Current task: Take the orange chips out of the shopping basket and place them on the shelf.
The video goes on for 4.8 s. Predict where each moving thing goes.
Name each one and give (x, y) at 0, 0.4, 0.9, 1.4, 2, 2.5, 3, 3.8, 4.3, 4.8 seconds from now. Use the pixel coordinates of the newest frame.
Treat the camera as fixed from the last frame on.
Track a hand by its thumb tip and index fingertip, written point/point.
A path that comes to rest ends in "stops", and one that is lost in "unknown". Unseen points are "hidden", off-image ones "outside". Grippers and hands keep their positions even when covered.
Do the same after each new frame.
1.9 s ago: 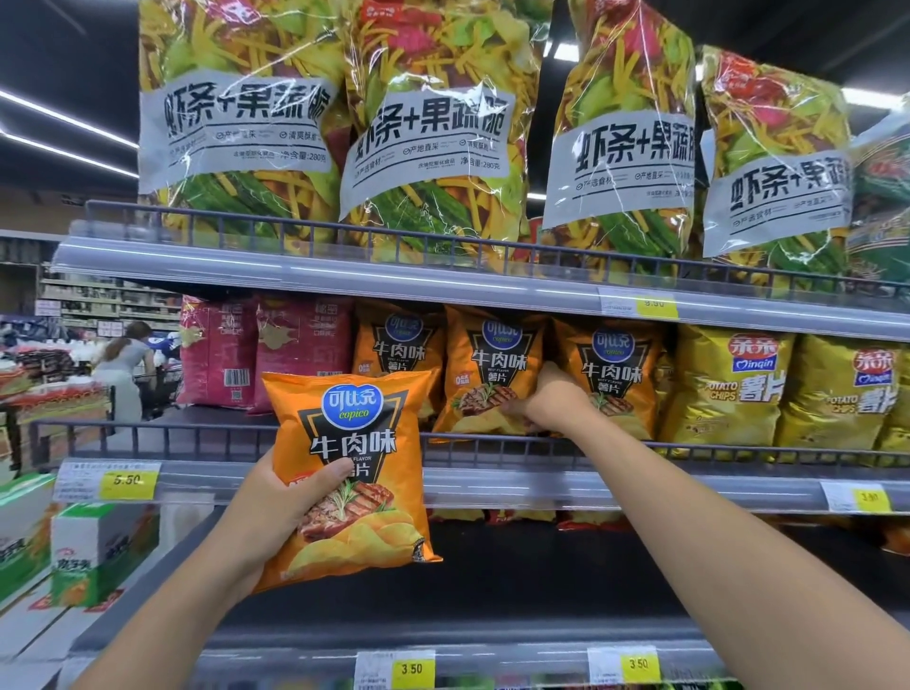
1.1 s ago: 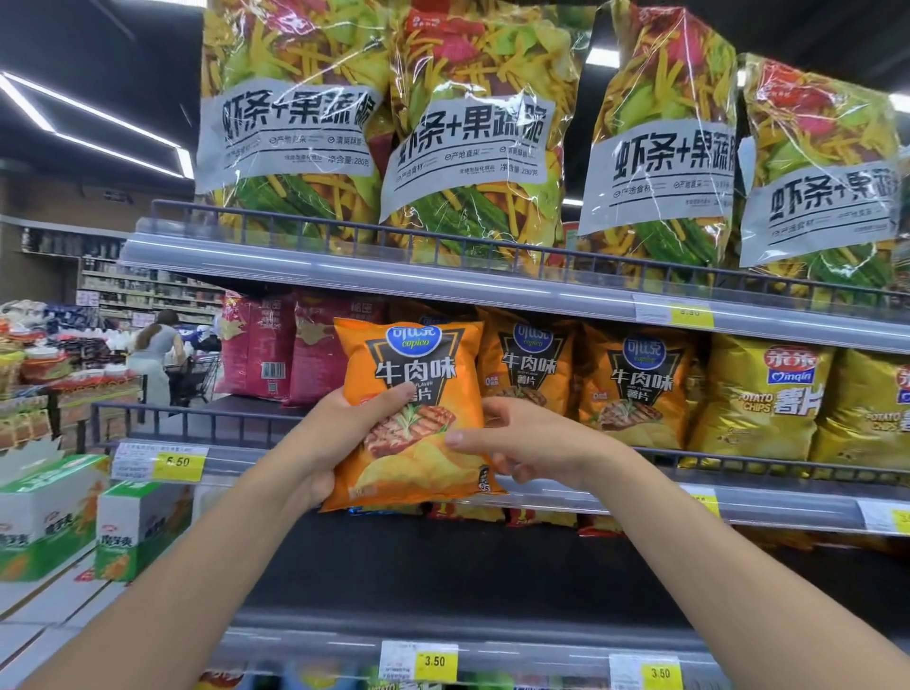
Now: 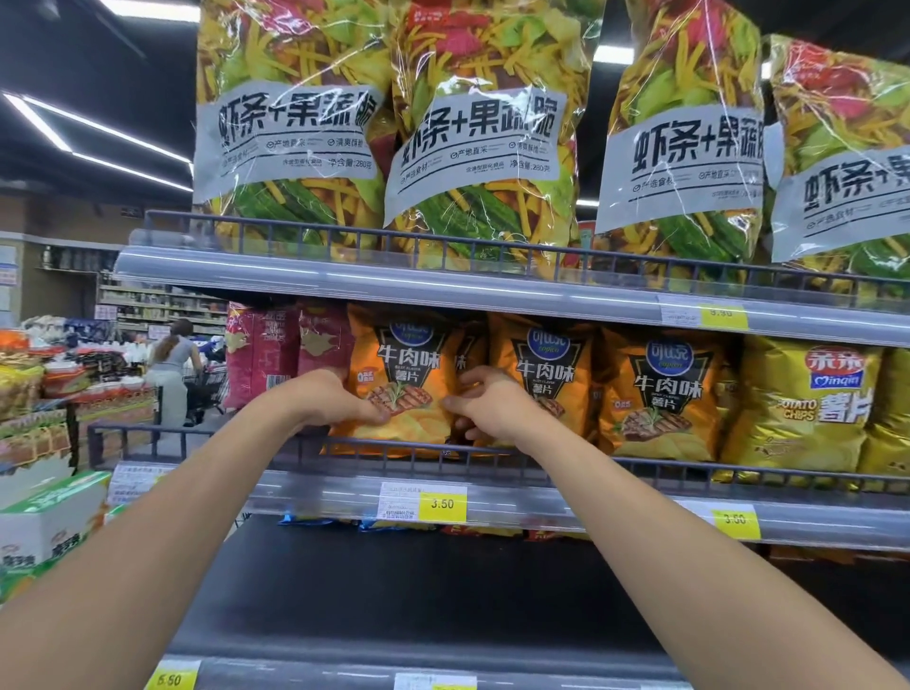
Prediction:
orange Copico chip bag: (402, 381) (402, 381) (423, 377) (432, 376) (425, 368) (425, 368) hidden hidden hidden hidden
left hand: (395, 412)/(351, 390) (386, 424)/(346, 407) (408, 412)/(382, 401) (409, 415)/(385, 401) (473, 449)/(442, 392) outside unknown
right hand: (439, 397)/(459, 379) (515, 414)/(552, 395) (524, 428)/(555, 402) (524, 424)/(553, 404) (653, 483)/(665, 436) outside unknown

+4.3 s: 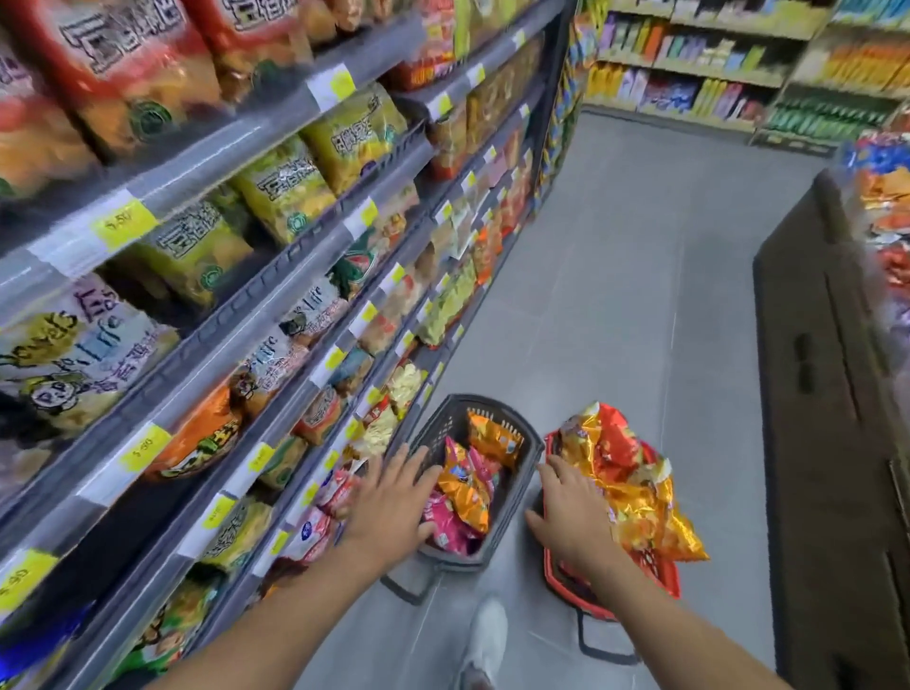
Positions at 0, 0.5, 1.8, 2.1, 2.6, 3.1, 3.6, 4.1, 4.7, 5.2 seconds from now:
orange Copico chip bag: (464, 488) (464, 488) (470, 473) (463, 471) (472, 475) (467, 467) (460, 473) (454, 465) (426, 452) (428, 445)
left hand: (439, 516)/(438, 455) (443, 476)/(435, 440) (464, 449)/(449, 453) (456, 461)/(456, 455) (453, 463)/(460, 461) (464, 439)/(459, 447) (458, 446)/(454, 452) (454, 444)/(449, 444) (432, 436)/(420, 430) (435, 426)/(424, 420)
right hand: (524, 508)/(539, 459) (493, 486)/(502, 462) (478, 458)/(477, 461) (476, 450)/(474, 450) (486, 441)/(478, 452) (476, 436)/(482, 441) (471, 439)/(474, 442) (468, 433)/(468, 437) (494, 443)/(501, 430) (486, 428)/(489, 428)

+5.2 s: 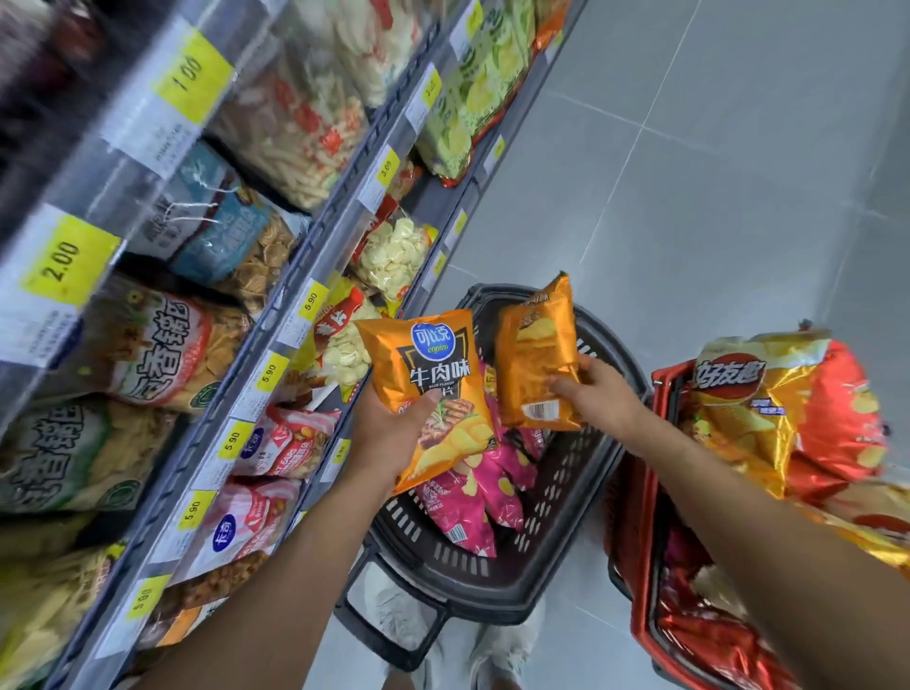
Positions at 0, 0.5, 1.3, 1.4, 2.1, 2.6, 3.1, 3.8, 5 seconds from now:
orange Copico chip bag: (431, 397) (516, 435) hidden hidden hidden hidden hidden hidden hidden
orange Copico chip bag: (537, 356) outside hidden hidden hidden hidden hidden hidden hidden
left hand: (438, 389)/(415, 370) (559, 435)/(483, 371) unknown
right hand: (548, 380)/(552, 374) outside/(847, 438) unknown

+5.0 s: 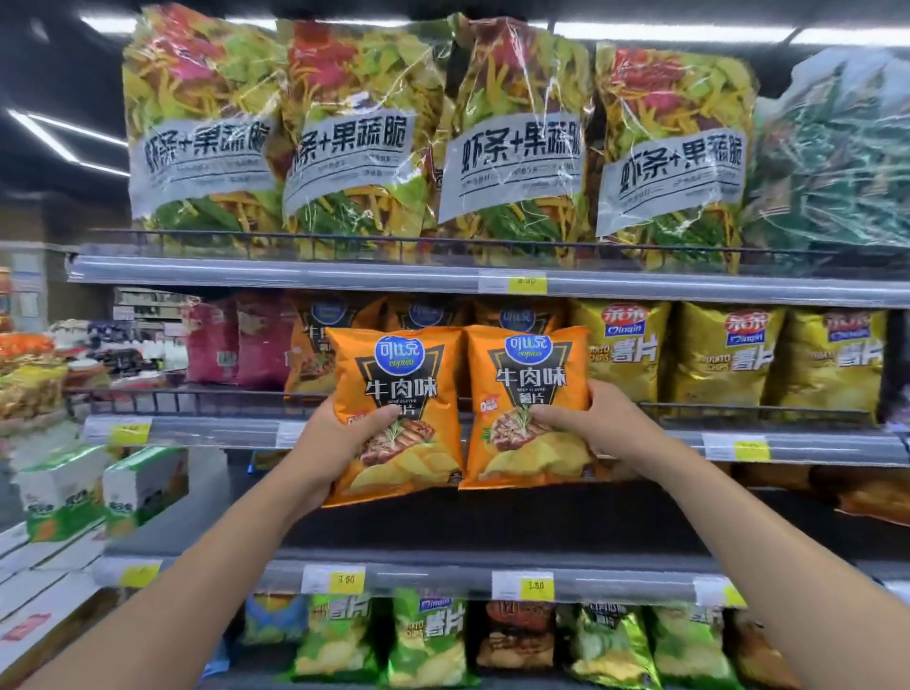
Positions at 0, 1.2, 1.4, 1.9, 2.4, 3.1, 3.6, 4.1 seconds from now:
orange Copico chip bag: (397, 414) (352, 384) (351, 384) (352, 384) (350, 385) (372, 351) (384, 338) (384, 348)
orange Copico chip bag: (528, 407) (484, 350) (489, 350) (501, 355) (496, 354) (479, 342) stops
left hand: (402, 409)/(389, 392) (357, 377)/(352, 365) (357, 377)/(353, 366) (358, 377)/(354, 367) (359, 377)/(352, 367) (351, 352)/(355, 327) (348, 348)/(347, 319) (350, 345)/(361, 345)
right hand: (530, 408)/(545, 394) (500, 359)/(521, 340) (500, 362)/(517, 350) (521, 341)/(553, 326) (526, 351)/(566, 325) (416, 352)/(417, 348) (417, 353)/(419, 335) (420, 345)/(421, 357)

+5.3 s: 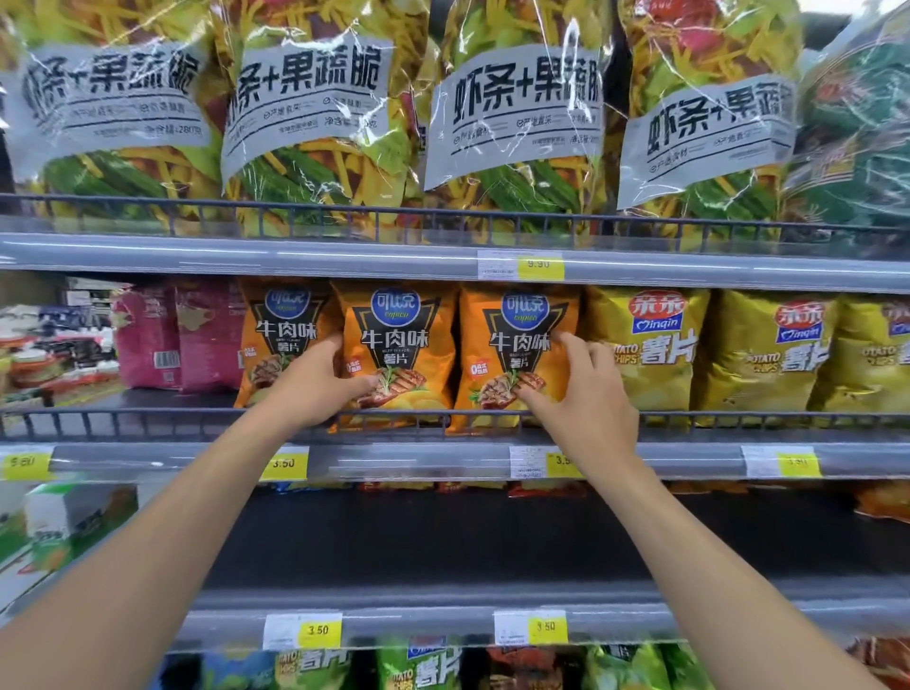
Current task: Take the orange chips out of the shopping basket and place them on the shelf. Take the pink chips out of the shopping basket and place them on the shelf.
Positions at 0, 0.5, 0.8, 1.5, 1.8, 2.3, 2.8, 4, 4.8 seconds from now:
left hand: (380, 376)/(368, 352) (375, 387)/(336, 338) (363, 472)/(333, 397) outside outside unknown
right hand: (518, 384)/(559, 333) (526, 398)/(562, 338) (530, 471)/(560, 397) outside unknown

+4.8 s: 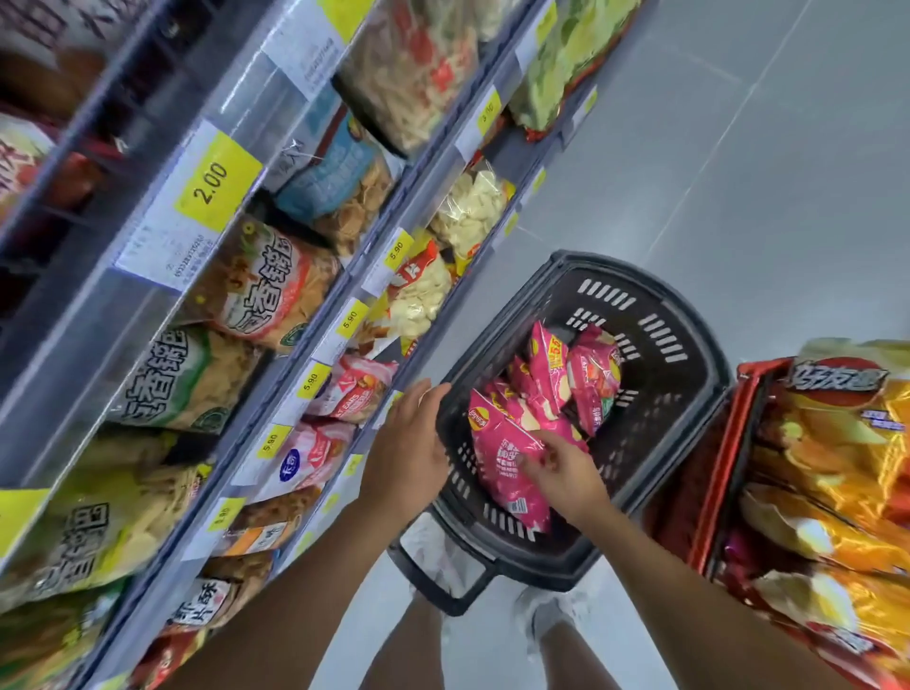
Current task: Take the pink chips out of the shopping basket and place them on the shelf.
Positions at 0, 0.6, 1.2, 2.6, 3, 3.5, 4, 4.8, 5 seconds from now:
pink Lay's chip bag: (508, 460) (579, 463) (585, 443) (540, 469) (526, 471) (467, 442) (425, 419) (457, 431) (533, 391)
pink Lay's chip bag: (535, 424) hidden hidden hidden hidden (538, 443) (519, 427) (574, 388) (630, 348)
left hand: (430, 435)/(443, 383) (589, 449)/(568, 409) (570, 425)/(537, 385) (544, 456)/(523, 439) (545, 464)/(517, 439) (479, 432)/(439, 409) (438, 414)/(398, 389) (481, 425)/(421, 381) (592, 388)/(469, 309)
right hand: (518, 457)/(530, 436) (679, 398)/(630, 393) (627, 466)/(615, 452) (579, 459)/(586, 443) (563, 459)/(564, 444) (582, 432)/(573, 438) (528, 457)/(544, 439) (654, 423)/(657, 444) (801, 387)/(842, 416)

